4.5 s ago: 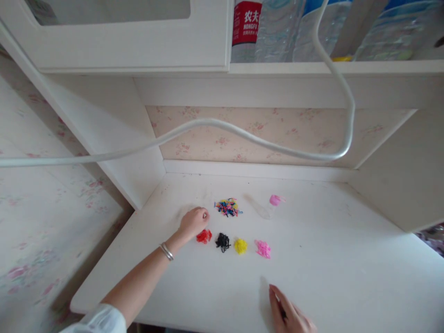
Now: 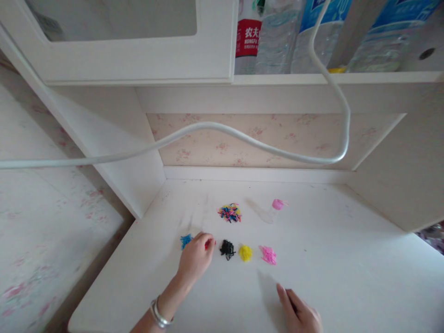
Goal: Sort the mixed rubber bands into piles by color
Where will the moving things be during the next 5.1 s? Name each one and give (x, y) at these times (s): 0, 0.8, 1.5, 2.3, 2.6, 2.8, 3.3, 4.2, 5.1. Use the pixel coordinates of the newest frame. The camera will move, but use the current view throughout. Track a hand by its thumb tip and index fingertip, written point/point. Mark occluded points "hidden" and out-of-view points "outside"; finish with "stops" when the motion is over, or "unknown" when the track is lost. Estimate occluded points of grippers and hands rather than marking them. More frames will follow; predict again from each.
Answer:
blue rubber band: hidden hidden (220, 212) (201, 215) (184, 241) hidden hidden hidden hidden
red rubber band: hidden hidden hidden hidden hidden hidden hidden (241, 219) (222, 229)
left hand: (212, 240)/(214, 243) (225, 216)/(222, 216) (221, 213)/(220, 215) (197, 217)/(199, 218) (181, 242)/(181, 242) (182, 245)/(183, 244) (171, 272)/(170, 270) (171, 278)/(171, 274) (172, 279)/(173, 273)
right hand: (278, 293)/(281, 305) (277, 292)/(275, 304) (275, 291)/(275, 304) (274, 293)/(272, 300) (273, 293)/(271, 299) (274, 294)/(271, 299) (269, 275)/(273, 293) (244, 220)/(244, 223) (227, 231)/(226, 236)

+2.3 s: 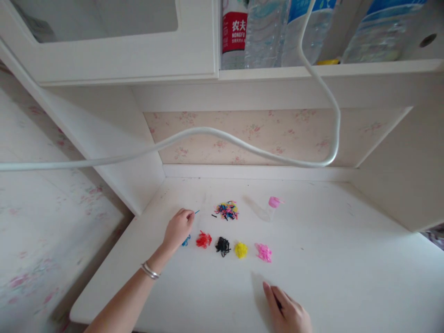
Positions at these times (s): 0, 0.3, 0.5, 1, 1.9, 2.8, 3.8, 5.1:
blue rubber band: (196, 212) (180, 237) hidden hidden hidden hidden hidden hidden
red rubber band: hidden hidden hidden hidden (237, 217) (216, 226) hidden hidden
left hand: (192, 214)/(194, 215) (175, 238)/(177, 238) (177, 241)/(179, 240) (166, 267)/(165, 265) (165, 273)/(166, 268) (167, 273)/(168, 268) (195, 247)/(198, 247) (207, 211)/(207, 214)
right hand: (265, 289)/(265, 296) (265, 289)/(263, 295) (265, 290)/(263, 295) (260, 272)/(264, 289) (239, 217)/(240, 221) (221, 228)/(220, 233) (277, 283)/(276, 282) (275, 281)/(271, 279)

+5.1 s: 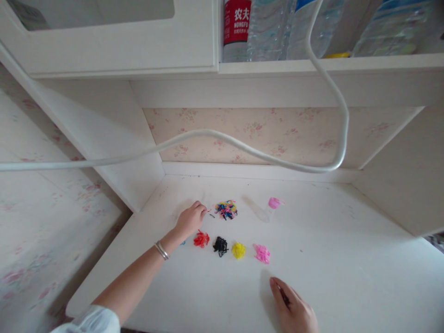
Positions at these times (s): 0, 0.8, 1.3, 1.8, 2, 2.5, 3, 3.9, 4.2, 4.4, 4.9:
red rubber band: hidden hidden hidden hidden (228, 210) (230, 212) (216, 220) hidden hidden hidden hidden
left hand: (205, 211)/(206, 213) (188, 244)/(190, 244) (165, 271)/(167, 267) (165, 273)/(168, 268) (166, 273)/(169, 268) (166, 273)/(170, 267) (167, 274)/(171, 268) (174, 266)/(178, 262) (207, 234)/(209, 237) (216, 223)/(217, 225) (221, 216)/(221, 217)
right hand: (273, 283)/(269, 281) (272, 285)/(270, 283) (238, 230)/(236, 233) (232, 211)/(233, 213) (229, 212)/(230, 213) (231, 212)/(231, 214) (218, 224)/(218, 228) (253, 268)/(253, 270) (273, 286)/(273, 284) (270, 283)/(268, 282) (272, 282)/(267, 281)

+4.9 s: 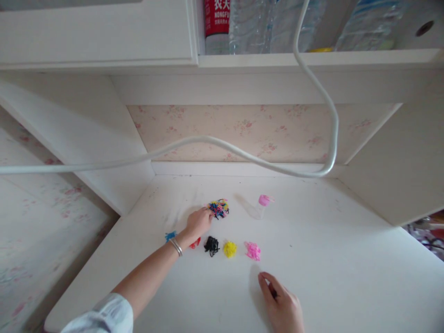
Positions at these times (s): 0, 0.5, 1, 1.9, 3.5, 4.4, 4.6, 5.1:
pink rubber band: (213, 214) (209, 211) (250, 246) hidden hidden hidden hidden hidden
left hand: (212, 215)/(212, 216) (206, 212)/(206, 214) (249, 246)/(247, 251) (162, 275)/(165, 271) (163, 271)/(168, 266) (195, 226)/(198, 229) (205, 212)/(207, 212) (208, 208)/(209, 208)
right hand: (262, 279)/(257, 278) (261, 279)/(258, 278) (262, 278)/(257, 277) (236, 246)/(234, 245) (193, 238)/(196, 243) (247, 289)/(245, 284) (247, 284)/(245, 281) (248, 282)/(244, 281)

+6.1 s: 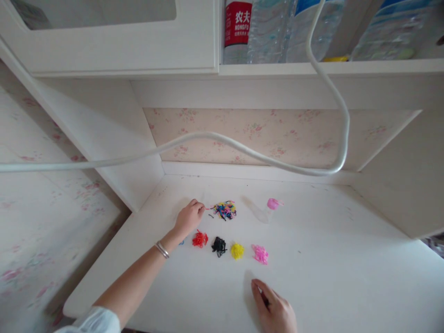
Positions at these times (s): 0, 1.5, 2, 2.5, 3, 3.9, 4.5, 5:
red rubber band: hidden hidden hidden hidden (229, 202) (198, 234) hidden hidden
left hand: (204, 208)/(205, 210) (168, 265)/(167, 275) (166, 278)/(166, 284) (168, 278)/(167, 286) (168, 278)/(167, 286) (169, 278)/(167, 287) (170, 279)/(168, 288) (206, 229)/(208, 234)
right hand: (255, 286)/(251, 284) (242, 251)/(241, 252) (229, 207)/(232, 204) unknown

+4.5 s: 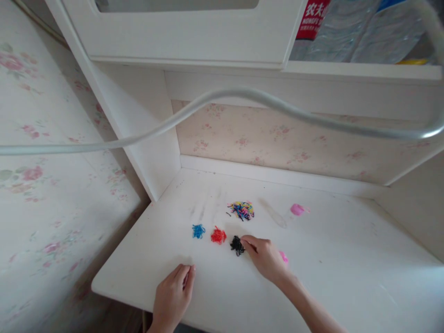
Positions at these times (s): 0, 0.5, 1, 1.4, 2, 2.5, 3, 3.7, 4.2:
black rubber band: (228, 215) (228, 215) (228, 215) (230, 217) (234, 244) hidden hidden hidden hidden
black rubber band: hidden hidden hidden hidden hidden hidden hidden (247, 217) (241, 251)
left hand: (193, 271)/(190, 280) (230, 227)/(230, 232) (227, 212)/(228, 211) (229, 215)/(228, 218) (233, 242)/(231, 246) (215, 249)/(214, 248) (192, 262)/(192, 261) (191, 265)/(194, 262) (194, 268)/(195, 265)

